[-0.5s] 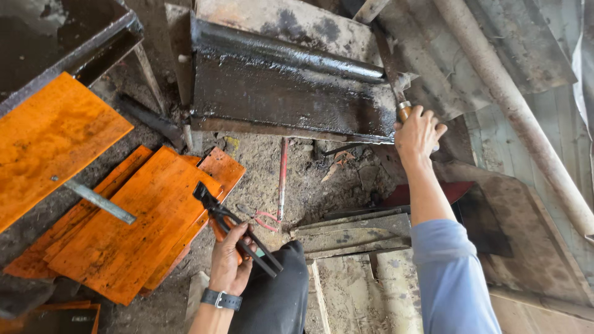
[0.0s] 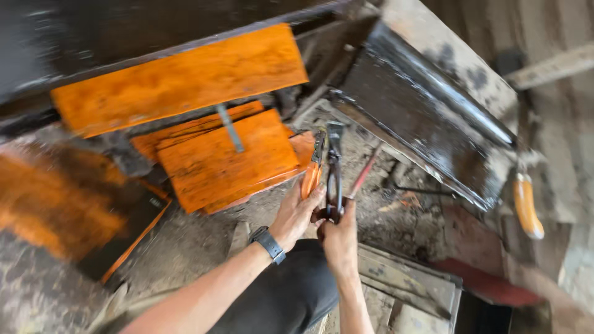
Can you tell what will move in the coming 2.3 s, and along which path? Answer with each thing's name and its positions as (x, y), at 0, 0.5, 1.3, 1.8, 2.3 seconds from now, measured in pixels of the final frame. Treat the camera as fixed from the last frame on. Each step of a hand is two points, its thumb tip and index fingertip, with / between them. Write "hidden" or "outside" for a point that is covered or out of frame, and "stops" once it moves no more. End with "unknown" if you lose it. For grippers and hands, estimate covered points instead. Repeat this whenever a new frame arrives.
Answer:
orange-handled pliers: (314, 169) (227, 145) (283, 268) (275, 276) (52, 268)
black metal pincers: (334, 172) (293, 191) (321, 209) (333, 213) (336, 209)
orange rectangular sheet: (181, 82) (181, 82) (248, 153) (257, 207) (79, 207)
left hand: (322, 185)/(319, 177) (244, 161)/(234, 150) (300, 309)/(289, 283) (297, 301)/(300, 306) (71, 277)/(63, 276)
right hand: (324, 219)/(332, 198) (286, 225)/(288, 217) (310, 224)/(311, 218) (324, 222)/(328, 217) (325, 225)/(330, 218)

